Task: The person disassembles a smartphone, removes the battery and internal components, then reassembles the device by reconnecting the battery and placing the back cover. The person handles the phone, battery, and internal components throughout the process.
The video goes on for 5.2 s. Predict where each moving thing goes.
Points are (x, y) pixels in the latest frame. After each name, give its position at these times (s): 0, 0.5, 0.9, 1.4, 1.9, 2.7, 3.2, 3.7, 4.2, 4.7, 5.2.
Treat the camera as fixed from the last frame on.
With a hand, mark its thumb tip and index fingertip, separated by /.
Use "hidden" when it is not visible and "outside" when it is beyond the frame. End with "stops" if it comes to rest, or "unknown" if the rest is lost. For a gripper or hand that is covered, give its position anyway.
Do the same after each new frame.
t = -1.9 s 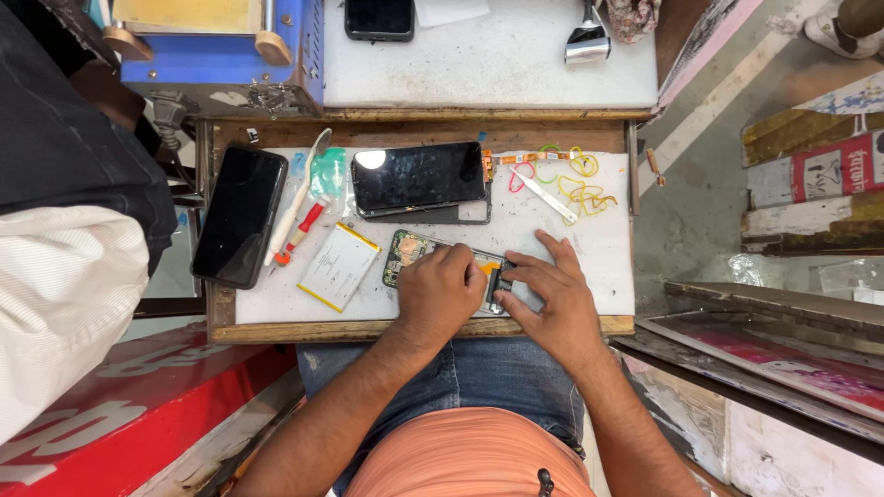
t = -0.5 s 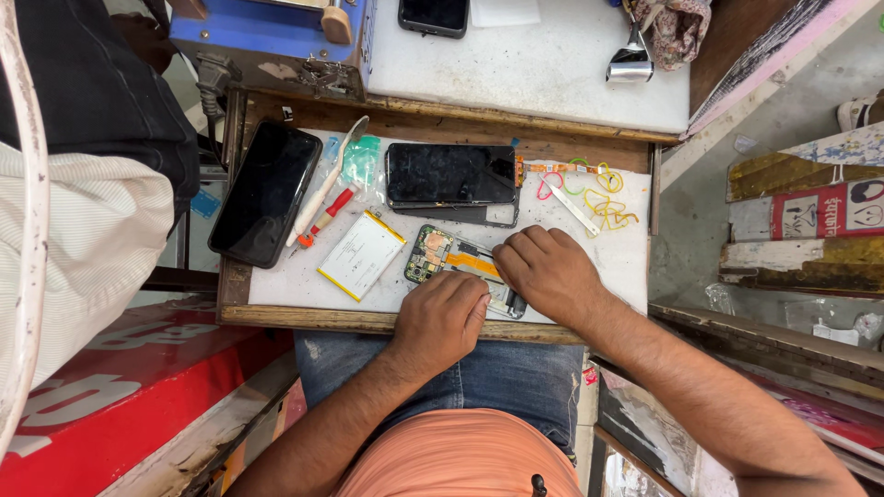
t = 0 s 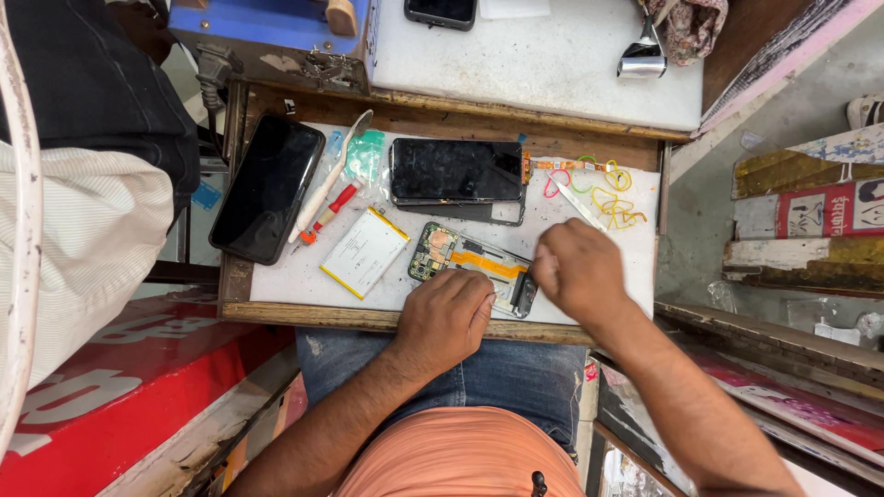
phone chassis with circuit board: (472, 265) (476, 268) (469, 270) (464, 268) (464, 269) (505, 258) (562, 243) stops
phone display panel with yellow backing: (456, 171) (456, 171) (456, 171) (456, 171) (456, 171) (456, 171) (456, 171) (469, 170) (471, 172) (472, 179) (452, 192)
left hand: (491, 297)/(486, 289) (489, 300)/(484, 294) (415, 246)/(414, 235) (295, 56)/(284, 57) (358, 249)/(351, 237) (412, 288)/(421, 283) (364, 249)/(355, 239) (443, 189)/(460, 140) (446, 197)/(464, 145) (449, 196)/(463, 151) (405, 194)/(411, 193)
right hand: (541, 252)/(547, 250) (634, 259)/(631, 245) (521, 284)/(517, 265) (519, 281)/(514, 265) (512, 284)/(510, 264) (515, 267)/(520, 215) (617, 220)/(549, 188) (613, 220)/(553, 186) (605, 220)/(547, 188) (604, 218)/(545, 188) (612, 228)/(544, 189)

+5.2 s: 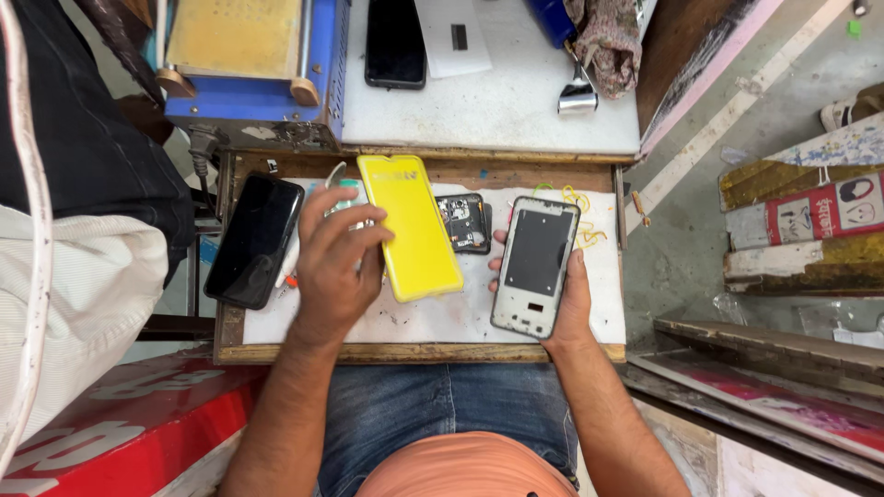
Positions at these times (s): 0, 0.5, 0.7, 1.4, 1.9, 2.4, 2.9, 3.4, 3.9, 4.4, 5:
phone chassis with circuit board: (536, 266) (514, 289) (512, 287) (515, 276) (505, 274) (505, 279) (515, 279) (477, 224) hidden hidden hidden
phone display panel with yellow backing: (410, 226) (446, 273) (448, 275) (449, 250) (392, 254) (417, 248) (482, 276) (482, 247) (499, 321) (509, 293) (525, 263)
left hand: (384, 234)/(387, 232) (419, 280)/(419, 268) (418, 278)/(452, 260) (462, 296)/(429, 245) (392, 284)/(397, 237) (408, 278)/(413, 237) (504, 306)/(477, 242) (586, 308)/(587, 242) (579, 245)/(572, 200) (533, 216)/(531, 172) (516, 340)/(486, 267)
right hand: (584, 247)/(521, 218) (563, 264)/(490, 239) (558, 266)/(491, 243) (540, 257)/(490, 256) (550, 244)/(478, 237) (542, 268)/(483, 245) (518, 260)/(483, 248) (525, 244)/(471, 235) (526, 248)/(487, 242) (547, 243)/(502, 232) (573, 254)/(514, 222)

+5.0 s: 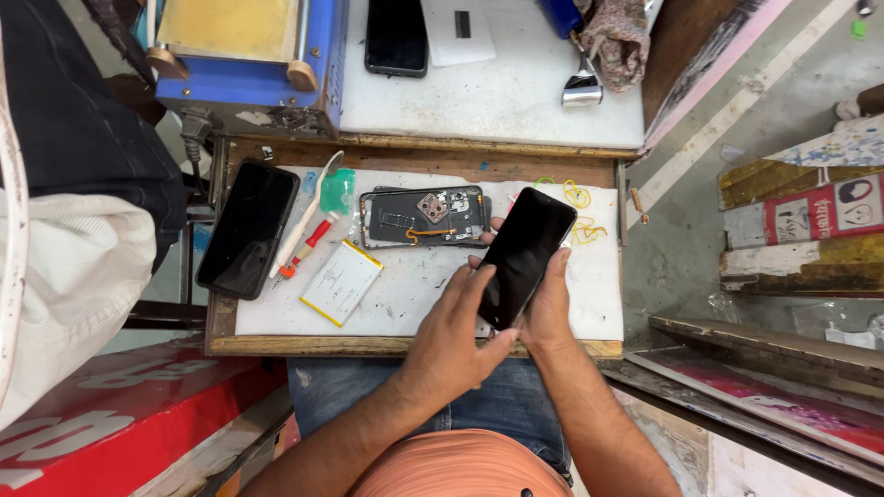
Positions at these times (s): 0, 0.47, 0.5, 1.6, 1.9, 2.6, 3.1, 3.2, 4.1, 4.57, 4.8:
phone chassis with circuit board: hidden hidden hidden (512, 265) (513, 263) (521, 262) (517, 264) (510, 266) (518, 335) (513, 272) (510, 271)
phone display panel with yellow backing: (524, 258) (508, 267) (507, 268) (449, 239) (334, 196) (372, 249) (411, 239) (436, 234) (537, 261) (511, 269) (509, 268)
left hand: (513, 335)/(485, 261) (493, 348)/(467, 270) (492, 348)/(467, 271) (418, 306)/(434, 267) (387, 287)/(362, 226) (404, 335)/(375, 274) (419, 333)/(389, 266) (444, 324)/(412, 262) (418, 309)/(471, 291) (490, 345)/(471, 287) (488, 340)/(475, 279)
right hand: (573, 250)/(514, 216) (546, 273)/(527, 211) (545, 273)/(526, 212) (553, 256)/(527, 210) (549, 255)/(532, 208) (564, 259)/(540, 211) (554, 269)/(538, 215) (543, 273)/(531, 217) (584, 254)/(538, 211) (536, 285)/(522, 225) (532, 287)/(526, 222)

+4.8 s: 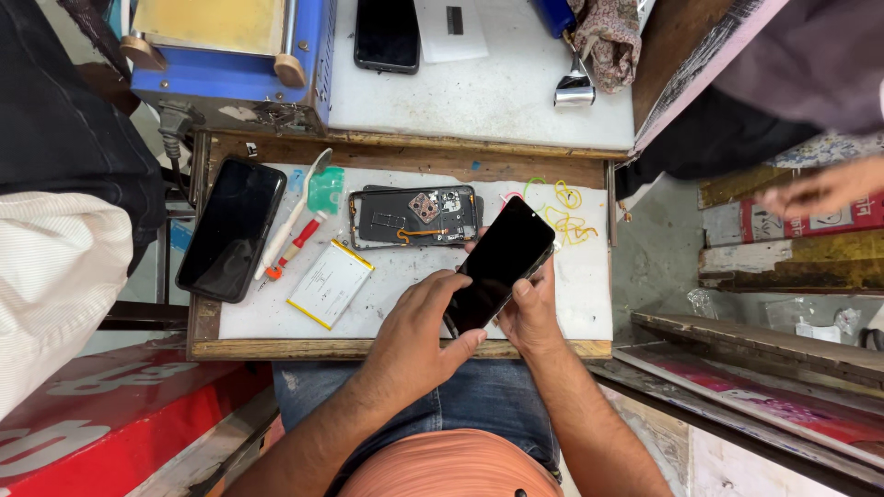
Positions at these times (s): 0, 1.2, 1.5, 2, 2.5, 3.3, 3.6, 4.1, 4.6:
phone chassis with circuit board: (500, 271) (464, 255) (463, 255) (459, 260) (457, 269) (452, 273) (464, 282) (492, 279) (485, 292)
phone display panel with yellow backing: (499, 268) (464, 255) (463, 255) (459, 262) (457, 269) (452, 273) (461, 279) hidden hidden
left hand: (478, 340)/(465, 279) (428, 311)/(415, 256) (418, 278)/(418, 271) (402, 271)/(401, 264) (406, 277)/(405, 275) (406, 270)/(401, 274) (441, 319)/(432, 299) (482, 352)/(482, 326) (474, 295)/(470, 259)
right hand: (522, 287)/(516, 221) (527, 242)/(512, 220) (526, 241)/(519, 220) (518, 249)/(511, 230) (513, 248)/(502, 230) (506, 247)/(496, 226) (515, 238)/(510, 213) (554, 234)/(495, 207) (542, 235)/(480, 217)

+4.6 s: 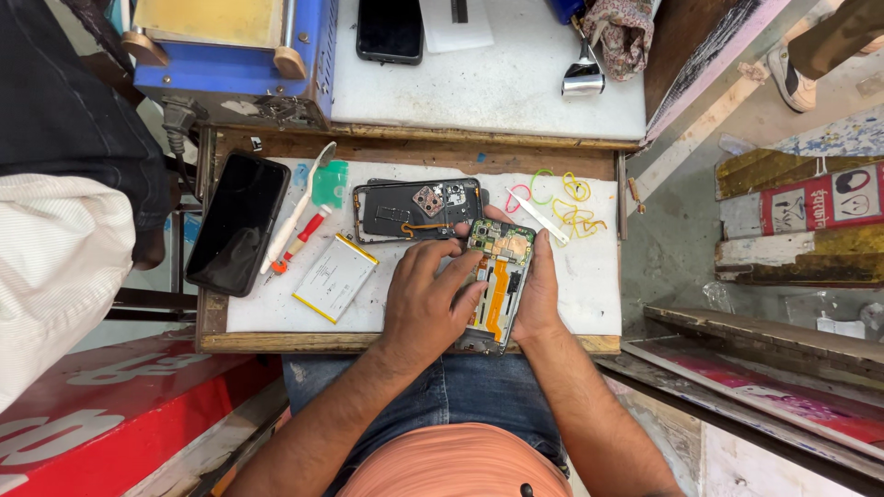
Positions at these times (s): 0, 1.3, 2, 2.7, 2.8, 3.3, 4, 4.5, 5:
phone chassis with circuit board: (493, 286) (483, 289) (484, 289) (491, 285) (491, 284) (489, 279) (489, 278) (501, 275) (511, 272)
left hand: (481, 289)/(477, 253) (466, 270)/(473, 253) (471, 286)/(475, 255) (472, 276)/(480, 251) (472, 276)/(482, 251) (391, 284)/(374, 242) (435, 332)/(425, 300) (451, 317)/(450, 288) (459, 310)/(459, 281)
right hand: (551, 228)/(488, 210) (535, 231)/(476, 217) (536, 230)/(478, 216) (535, 229)/(483, 212) (536, 228)/(483, 213) (543, 224)/(490, 204) (539, 232)/(505, 203) (561, 237)/(529, 204) (577, 249)/(550, 209)

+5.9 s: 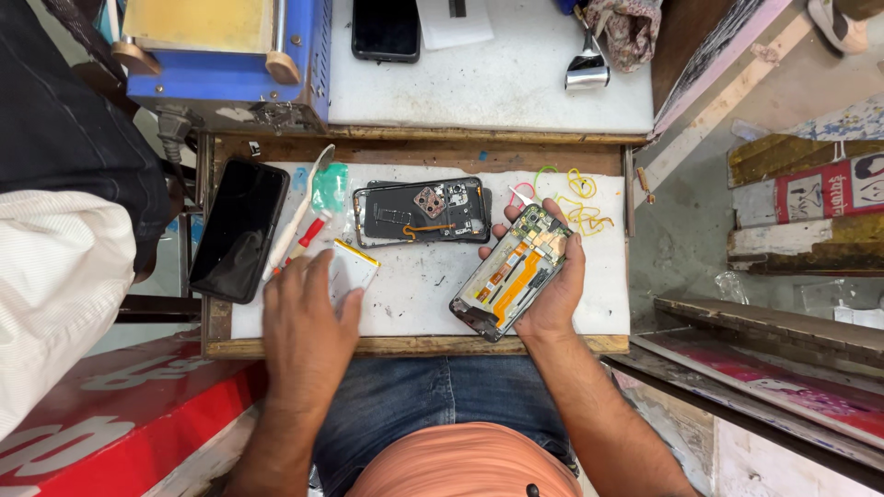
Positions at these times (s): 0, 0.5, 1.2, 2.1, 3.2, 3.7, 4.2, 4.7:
phone chassis with circuit board: (511, 272) (507, 272) (501, 271) (497, 265) (498, 263) (507, 260) (500, 248) (498, 256)
phone battery with yellow edges: (348, 272) (361, 291) (457, 275) (486, 293) (489, 277) (494, 274) (492, 261) (488, 270)
left hand: (363, 293)/(332, 250) (365, 302)/(345, 292) (444, 270)/(447, 254) (475, 292)/(467, 263) (460, 325)/(446, 287) (461, 300)/(447, 296) (457, 289)/(461, 287) (457, 298)/(454, 293)
right hand: (577, 235)/(546, 200) (561, 234)/(531, 206) (538, 242)/(505, 212) (550, 236)/(490, 215) (507, 254)/(496, 211) (515, 253)/(510, 207) (501, 251)/(494, 215) (527, 242)/(519, 211)

